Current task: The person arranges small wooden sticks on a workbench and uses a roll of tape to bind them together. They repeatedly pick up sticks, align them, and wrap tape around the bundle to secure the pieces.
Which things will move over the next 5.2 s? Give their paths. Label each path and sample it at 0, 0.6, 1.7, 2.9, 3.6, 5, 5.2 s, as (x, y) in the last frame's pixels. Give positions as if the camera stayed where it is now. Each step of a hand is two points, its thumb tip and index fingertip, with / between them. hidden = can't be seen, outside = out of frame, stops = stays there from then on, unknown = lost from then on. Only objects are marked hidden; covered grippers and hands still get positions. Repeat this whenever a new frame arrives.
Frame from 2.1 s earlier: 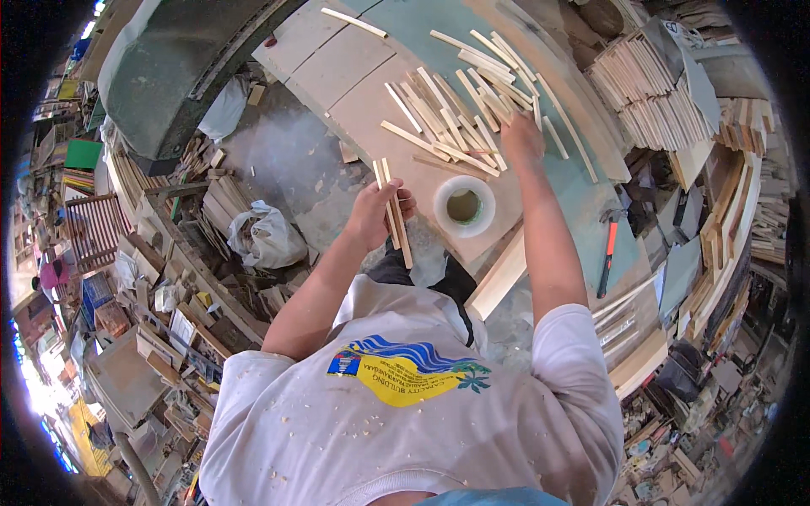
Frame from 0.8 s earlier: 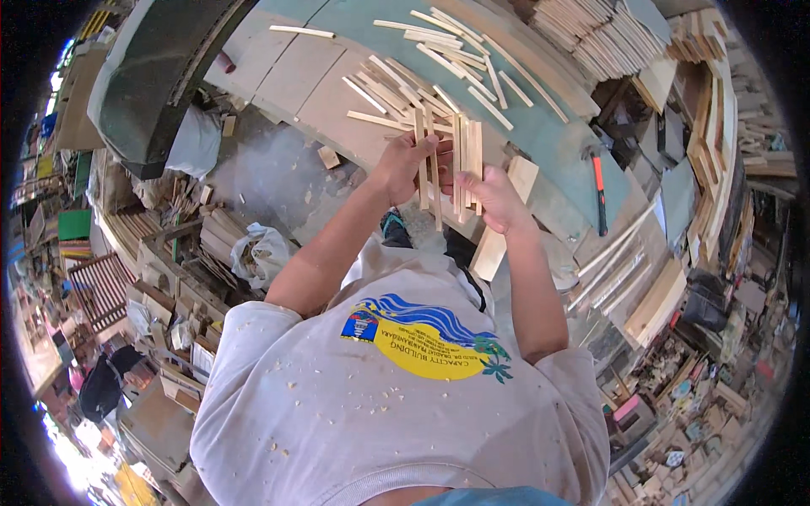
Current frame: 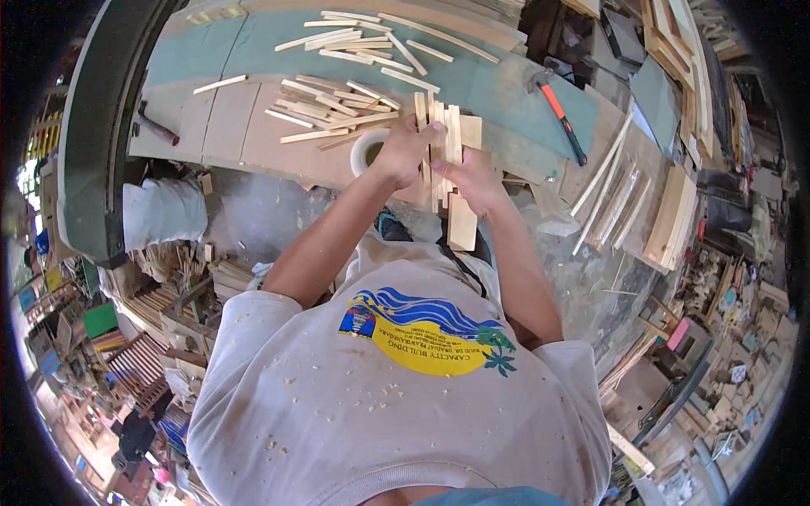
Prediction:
bundle of wooden sticks: (432, 145) (467, 120) (481, 114) (410, 211) (440, 192) (446, 177) (450, 175)
small bunch of wooden sticks: (453, 145) (487, 123) (499, 110) (489, 98) stops
long pale wooden stick: (421, 133) (452, 119) (446, 83) stops
pale wooden stick: hidden hidden hidden hidden hidden (322, 55) (434, 150)
left hand: (438, 121)/(446, 121) (474, 105)/(476, 114) (490, 89)/(488, 96) (430, 185)/(425, 197) (382, 196)/(374, 181) (306, 82)/(303, 83) (400, 152)/(404, 144)
right hand: (432, 163)/(437, 159) (467, 131)/(462, 129) (487, 105)/(476, 109) (432, 172)/(425, 152) (488, 195)/(483, 180) stops

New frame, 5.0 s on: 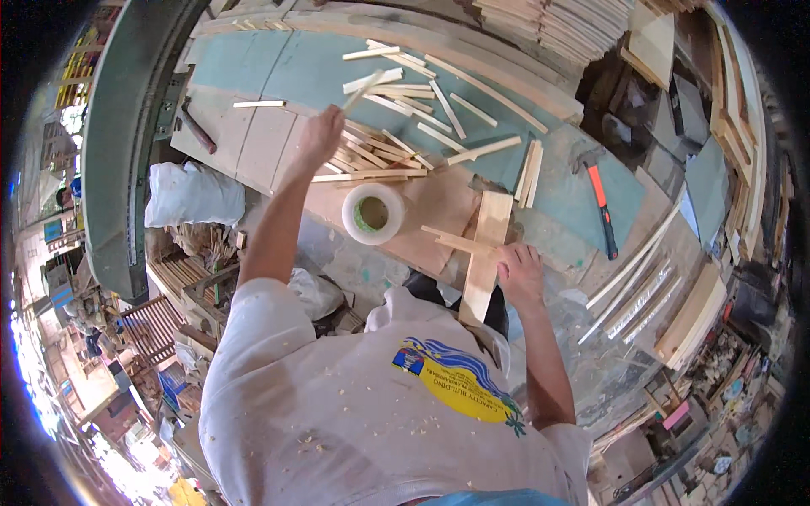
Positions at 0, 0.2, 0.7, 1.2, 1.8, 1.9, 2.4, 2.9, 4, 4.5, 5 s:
pale wooden stick: (361, 92) (458, 223) (483, 245) (478, 244) (483, 244) (484, 245) (481, 245) hidden hidden hidden hidden
pair of wooden sticks: hidden hidden hidden hidden hidden hidden hidden hidden (398, 61) (403, 115) (412, 238)
left hand: (341, 121)/(339, 121) (423, 219)/(429, 211) (453, 254)/(457, 248) (458, 254)/(461, 246) (458, 244)/(458, 235) (459, 245)/(458, 236) (459, 247)/(459, 237) (469, 256)/(477, 242) (415, 67)/(421, 58) (389, 89)/(403, 88) (393, 211)/(411, 203)

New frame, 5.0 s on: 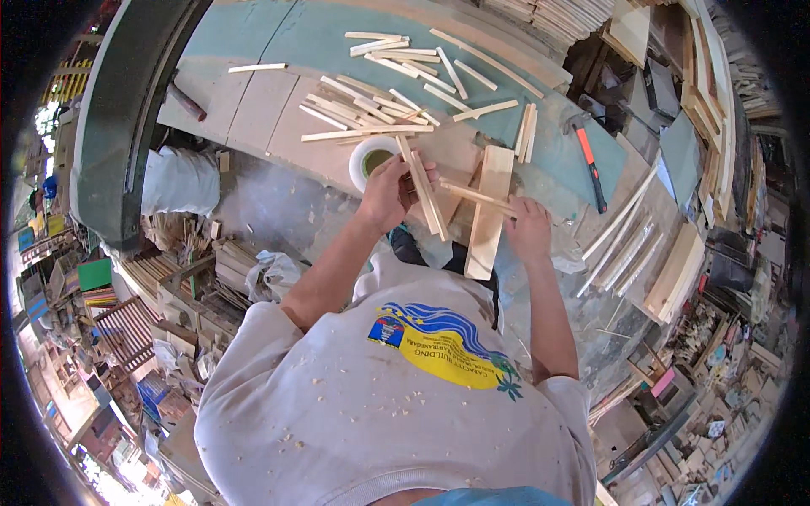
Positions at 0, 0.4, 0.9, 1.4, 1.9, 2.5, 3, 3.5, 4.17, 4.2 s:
bundle of wooden sticks: (483, 199) (487, 202) (487, 202) (487, 202) (491, 199) (491, 202) (514, 201) (512, 201) (502, 205) (502, 203)
pair of wooden sticks: (423, 187) (433, 192) (448, 206) (477, 217) hidden hidden hidden hidden hidden hidden
left hand: (406, 159)/(421, 153) (423, 168)/(436, 160) (446, 187)/(448, 181) (459, 249)/(456, 236) (473, 209)/(478, 195) (471, 209)/(474, 197) (504, 208)/(509, 201) (500, 211)/(508, 191) (491, 210)/(498, 193) (491, 208)/(497, 191)
right hand: (507, 221)/(513, 199) (445, 225)/(447, 208) (450, 236)/(456, 219) (496, 235)/(496, 222) (501, 221)/(502, 211) (500, 222)/(505, 208) (492, 209)/(502, 200) (486, 206)/(495, 187) stops

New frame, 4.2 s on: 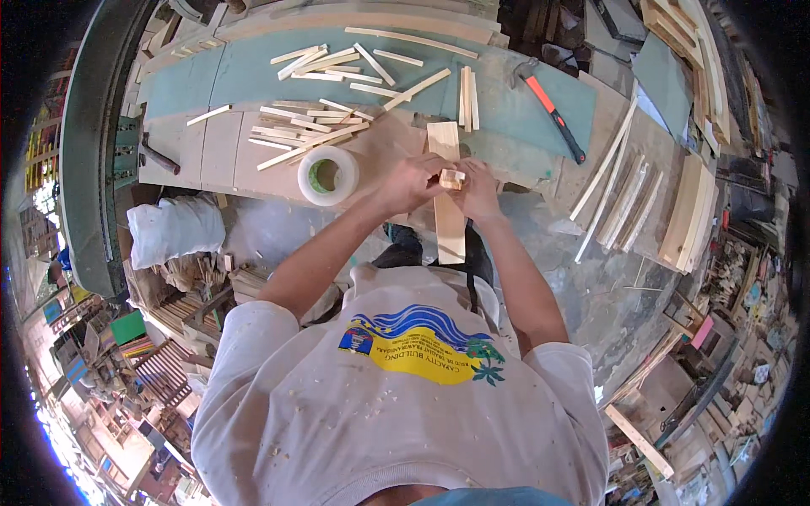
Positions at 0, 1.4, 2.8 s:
bundle of wooden sticks: (452, 180) (358, 201) (324, 222)
left hand: (446, 187)/(449, 168) (383, 210)/(386, 209) (336, 226)/(323, 217)
right hand: (448, 187)/(450, 166) (406, 239)/(419, 222) (376, 163)/(365, 147)

